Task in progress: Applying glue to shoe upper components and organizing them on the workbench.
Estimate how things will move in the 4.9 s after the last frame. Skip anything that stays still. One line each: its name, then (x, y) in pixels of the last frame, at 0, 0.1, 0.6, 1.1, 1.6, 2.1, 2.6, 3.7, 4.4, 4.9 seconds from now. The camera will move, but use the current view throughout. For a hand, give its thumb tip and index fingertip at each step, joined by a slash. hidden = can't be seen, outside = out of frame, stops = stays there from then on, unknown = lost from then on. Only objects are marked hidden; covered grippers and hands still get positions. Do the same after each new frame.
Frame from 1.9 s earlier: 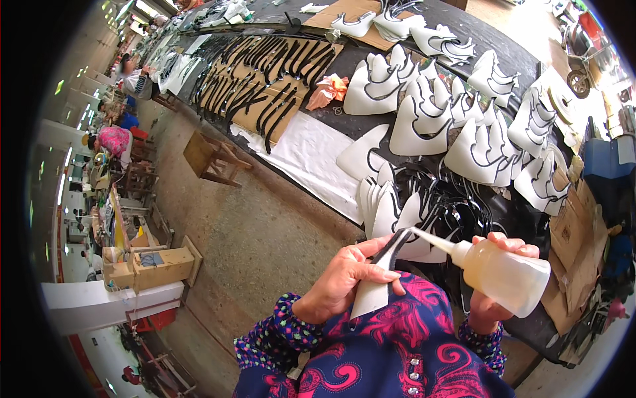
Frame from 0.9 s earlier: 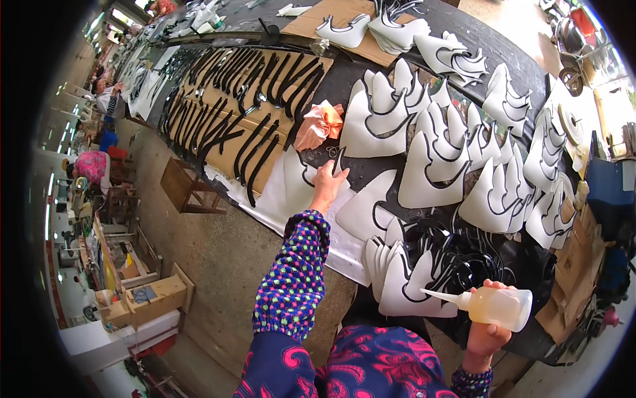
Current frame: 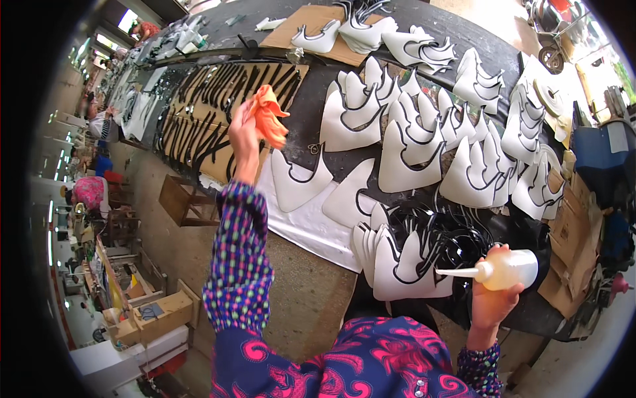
translucent glue squeeze bottle: (507, 270) (509, 272) (516, 311) (509, 333) (498, 352) (479, 349) (457, 338) (498, 286) (518, 298) (550, 334)
orange cloth rag: (268, 116) (279, 152) (331, 321) (397, 378) (403, 394) (398, 376) (411, 359) (304, 223) (311, 236) (311, 236)
white shoe upper with black trim: (402, 280) (402, 280) (402, 280) (402, 280) (402, 280) (402, 280) (402, 280) (402, 280) (397, 278) (427, 342)
left hand: (251, 113)/(255, 104) (254, 151)/(262, 139) (312, 301)/(320, 291) (395, 354)/(396, 342) (407, 362)/(409, 356) (395, 340)/(390, 338) (389, 344)/(391, 335) (317, 237)/(313, 226) (426, 273)/(417, 265) (453, 329)/(448, 301)
right hand: (523, 287)/(509, 247) (526, 289)/(513, 248) (531, 328)/(520, 285) (523, 348)/(513, 309) (501, 370)/(503, 330) (481, 366)/(479, 328) (461, 354)/(454, 317) (509, 296)/(499, 265) (530, 309)/(523, 277) (551, 351)/(561, 306)

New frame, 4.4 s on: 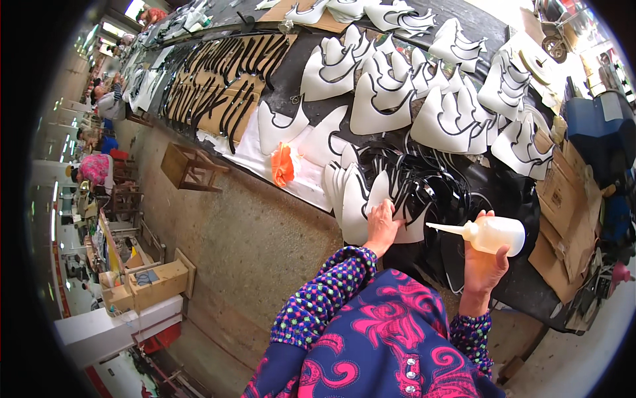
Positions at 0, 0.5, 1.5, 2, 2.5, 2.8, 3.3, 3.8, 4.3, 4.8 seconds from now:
translucent glue squeeze bottle: (495, 236) (537, 276) (541, 315) (535, 323) (532, 322) (531, 319) (530, 320) (528, 320) (529, 316) (522, 330)
white shoe upper with black trim: (371, 223) (385, 273) (409, 327) (405, 327) (407, 327) (408, 326) (412, 324) (412, 327) (407, 328) (403, 329)
left hand: (402, 219)/(391, 209) (411, 255)/(406, 223) (437, 314)/(439, 271) (432, 312)/(435, 270) (436, 312)/(438, 270) (439, 310)/(439, 269) (442, 306)/(441, 266) (441, 308)/(439, 267) (435, 310)/(433, 267) (428, 310)/(426, 267)
right hand: (509, 247)/(500, 215) (539, 298)/(547, 243) (538, 337)/(557, 290) (522, 356)/(551, 294) (526, 346)/(548, 298) (527, 345)/(546, 297) (532, 341)/(547, 296) (517, 358)/(545, 291) (515, 347)/(547, 284) (514, 367)/(540, 301)

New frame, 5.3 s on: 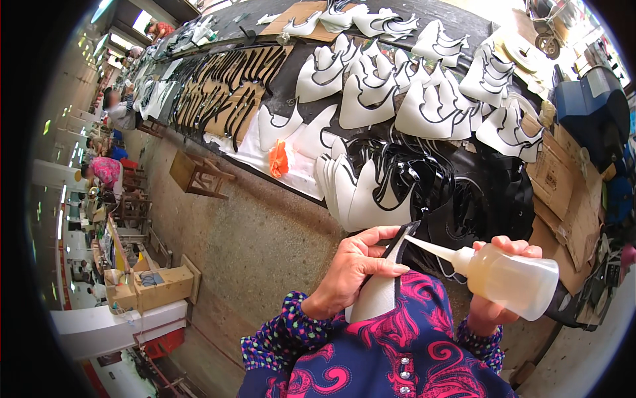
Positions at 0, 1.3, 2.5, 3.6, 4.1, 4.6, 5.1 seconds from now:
translucent glue squeeze bottle: (509, 280) (441, 174) (424, 168) (471, 179) (506, 216) (505, 233) (503, 211)
orange cloth rag: (279, 158) (279, 158) (296, 170) (283, 90) stops
white shoe upper with black trim: (378, 291) (249, 137) (268, 145) stops
white shoe upper with black trim: (374, 209) (374, 209) (374, 209) (374, 209) (373, 209) (373, 245) (345, 205)
left hand: (402, 268)/(403, 230) (267, 127)/(256, 120) (302, 183)/(289, 161) (369, 190)/(363, 177) (408, 207)/(396, 200) (392, 230)/(390, 200) (357, 193)/(353, 164)
right hand: (504, 316)/(526, 243) (436, 177)/(454, 156) (416, 171)/(436, 152) (471, 185)/(482, 164) (508, 228)/(513, 193) (505, 267)/(516, 199) (504, 235)/(513, 178)

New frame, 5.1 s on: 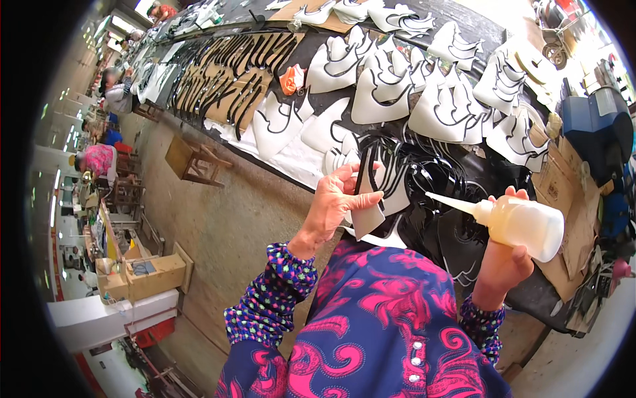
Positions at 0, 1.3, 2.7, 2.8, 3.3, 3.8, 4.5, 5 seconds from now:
translucent glue squeeze bottle: (523, 225) (510, 192) (497, 209) (502, 204) (501, 211) (503, 216) (498, 225) (490, 216)
white shoe upper with black trim: (367, 207) (353, 214) (354, 227) (354, 228) (353, 231) (352, 233) (346, 237) (337, 239)
black and white shoe upper: (386, 214) (359, 163) stops
left hand: (382, 196)/(377, 165) (383, 188)/(392, 154) unknown
right hand: (524, 248)/(532, 194) (512, 234)/(527, 163) (491, 263)/(516, 182) (492, 252)/(518, 180) (487, 255)/(519, 182) (487, 251)/(523, 186) (484, 265)/(518, 197) (477, 245)/(512, 182)

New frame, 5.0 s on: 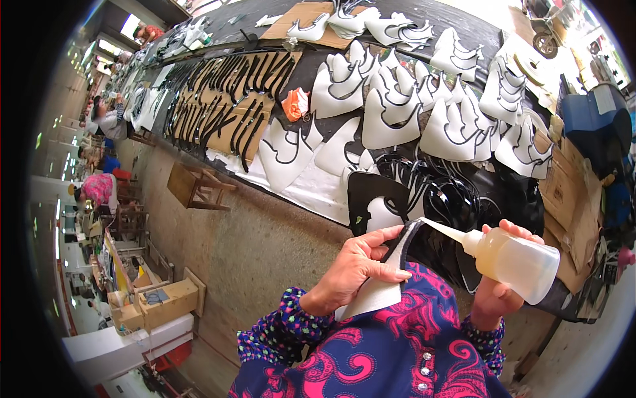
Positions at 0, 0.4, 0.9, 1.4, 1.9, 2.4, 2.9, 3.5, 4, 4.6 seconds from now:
translucent glue squeeze bottle: (514, 264) (510, 240) (495, 223) (491, 222) (500, 234) (502, 231) (507, 236) (511, 240) (524, 273) (522, 277)
white shoe upper with black trim: (378, 289) (291, 213) (250, 175) (276, 185) stops
white shoe upper with black trim: (336, 150) (336, 150) (336, 150) (336, 150) (341, 147) (328, 172) (348, 209) (355, 209) (389, 282) (398, 288)
left hand: (403, 277)/(406, 230) (300, 195)/(287, 173) (259, 159)/(243, 150) (303, 167)/(284, 154) (348, 158)/(336, 140) (322, 166)/(315, 161) (384, 212)/(367, 197) (382, 201)/(372, 190) (424, 256)/(421, 236) (436, 262)/(435, 236)
right hand: (503, 292)/(532, 227) (507, 259)/(523, 208) (492, 239)/(506, 195) (487, 237)/(502, 196) (495, 249)/(509, 207) (501, 249)/(510, 203) (507, 251)/(515, 208) (511, 258)/(521, 213) (523, 303)/(538, 244) (517, 313)/(538, 251)

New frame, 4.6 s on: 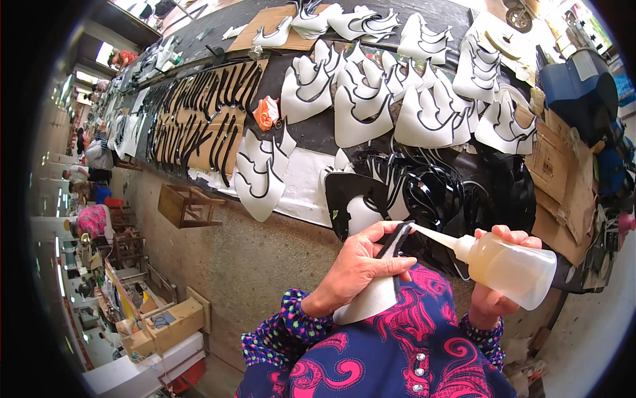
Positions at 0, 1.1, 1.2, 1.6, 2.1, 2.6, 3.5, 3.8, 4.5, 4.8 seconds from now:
translucent glue squeeze bottle: (508, 269) (498, 269) (502, 265) (504, 264) (505, 262) (504, 265) (501, 267) (506, 244) (469, 204) (461, 197)
white shoe upper with black trim: (374, 292) (374, 289) (373, 289) (373, 287) (373, 285) (372, 286) (368, 290) (286, 257) (320, 155) (316, 155)
left hand: (413, 260)/(411, 231) (414, 255)/(414, 228) (413, 255)/(414, 228) (413, 254)/(413, 226) (411, 252)/(412, 225) (411, 251)/(411, 227) (402, 257)/(404, 241) (298, 217)/(292, 197) (354, 129)/(342, 117) (343, 124)/(325, 111)
right hand: (504, 308)/(524, 237) (484, 313)/(515, 239) (483, 310)/(517, 236) unknown

